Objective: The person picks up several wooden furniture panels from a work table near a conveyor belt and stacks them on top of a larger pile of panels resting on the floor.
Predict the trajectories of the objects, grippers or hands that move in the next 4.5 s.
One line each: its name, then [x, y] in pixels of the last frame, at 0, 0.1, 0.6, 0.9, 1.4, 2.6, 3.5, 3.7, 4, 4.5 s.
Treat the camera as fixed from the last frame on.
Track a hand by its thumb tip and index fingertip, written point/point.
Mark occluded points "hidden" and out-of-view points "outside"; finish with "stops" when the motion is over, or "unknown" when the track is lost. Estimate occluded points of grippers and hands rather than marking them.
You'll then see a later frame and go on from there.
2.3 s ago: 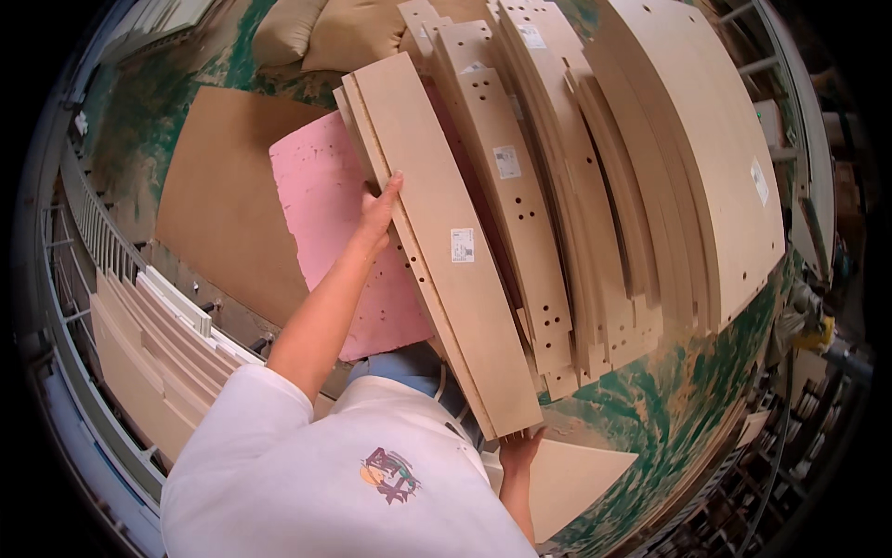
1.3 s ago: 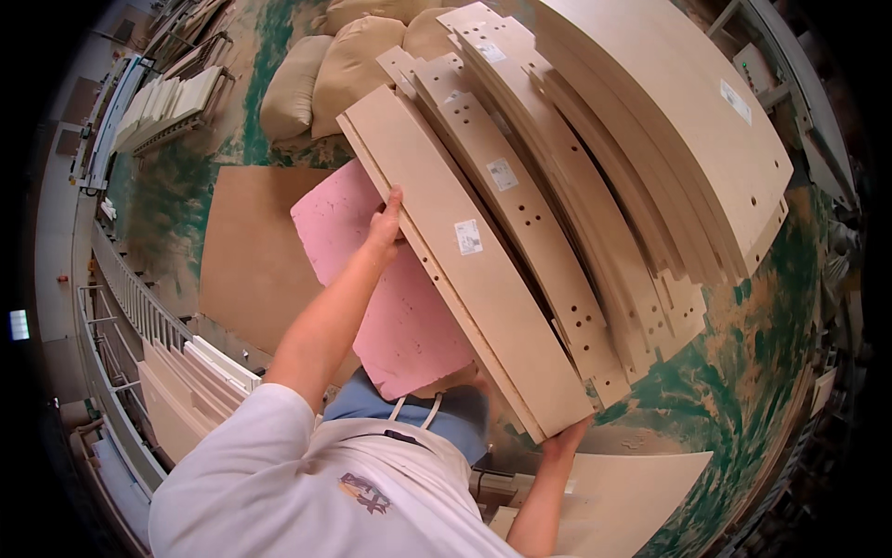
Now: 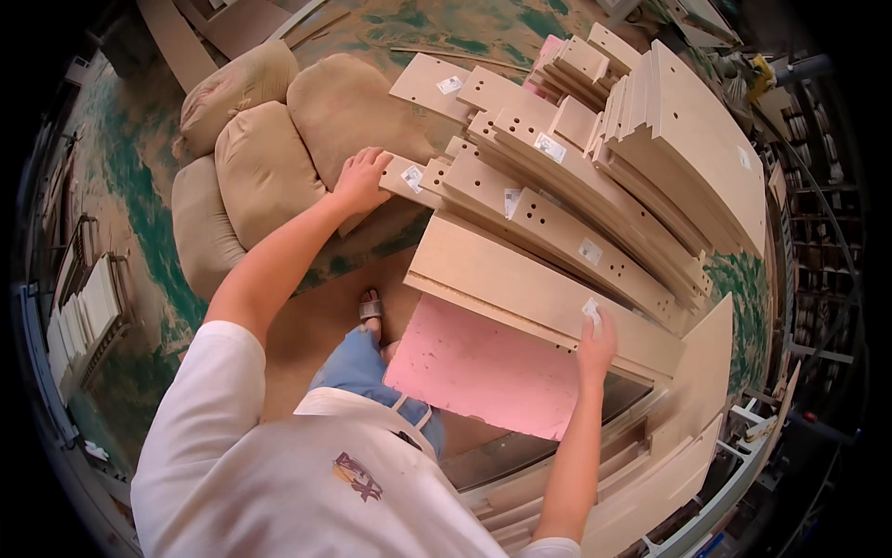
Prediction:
bunch of narrow drilled wooden panels: [578, 247] [578, 247] [562, 253] [562, 259] [560, 263] [575, 253] [577, 261] stops
bunch of slim drilled wooden slats: [606, 188] [606, 188] [606, 188] [606, 188] [606, 188] [606, 188] [595, 199] [598, 202] [598, 205] [606, 209]
left hand: [385, 192]/[386, 160] [383, 184]/[397, 146] [471, 183]/[450, 192] [460, 198]/[457, 187] [451, 209]/[453, 191] [567, 112]/[560, 128] [563, 158]/[535, 174] [565, 163]/[540, 186] [558, 166]/[534, 189] [570, 165]/[546, 193]
right hand: [591, 323]/[601, 313] [581, 284]/[592, 272] [543, 238]/[570, 227] [540, 244]/[563, 235] [532, 246]/[548, 239] [553, 202]/[540, 206] [553, 211]/[545, 191] [551, 213]/[547, 187] [551, 216]/[549, 184] [555, 215]/[555, 182]

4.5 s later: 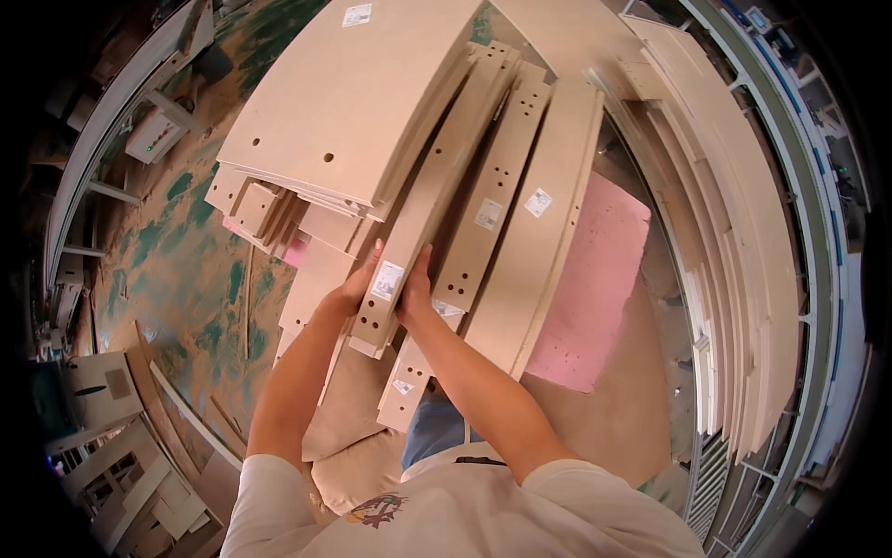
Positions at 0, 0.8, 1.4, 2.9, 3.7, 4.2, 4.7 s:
left hand: [378, 240]/[406, 252] [590, 349]/[579, 324] [752, 215]/[751, 199] outside outside outside outside
right hand: [431, 248]/[392, 242] [652, 372]/[642, 368] [694, 302]/[685, 303] [599, 56]/[594, 62] outside outside outside

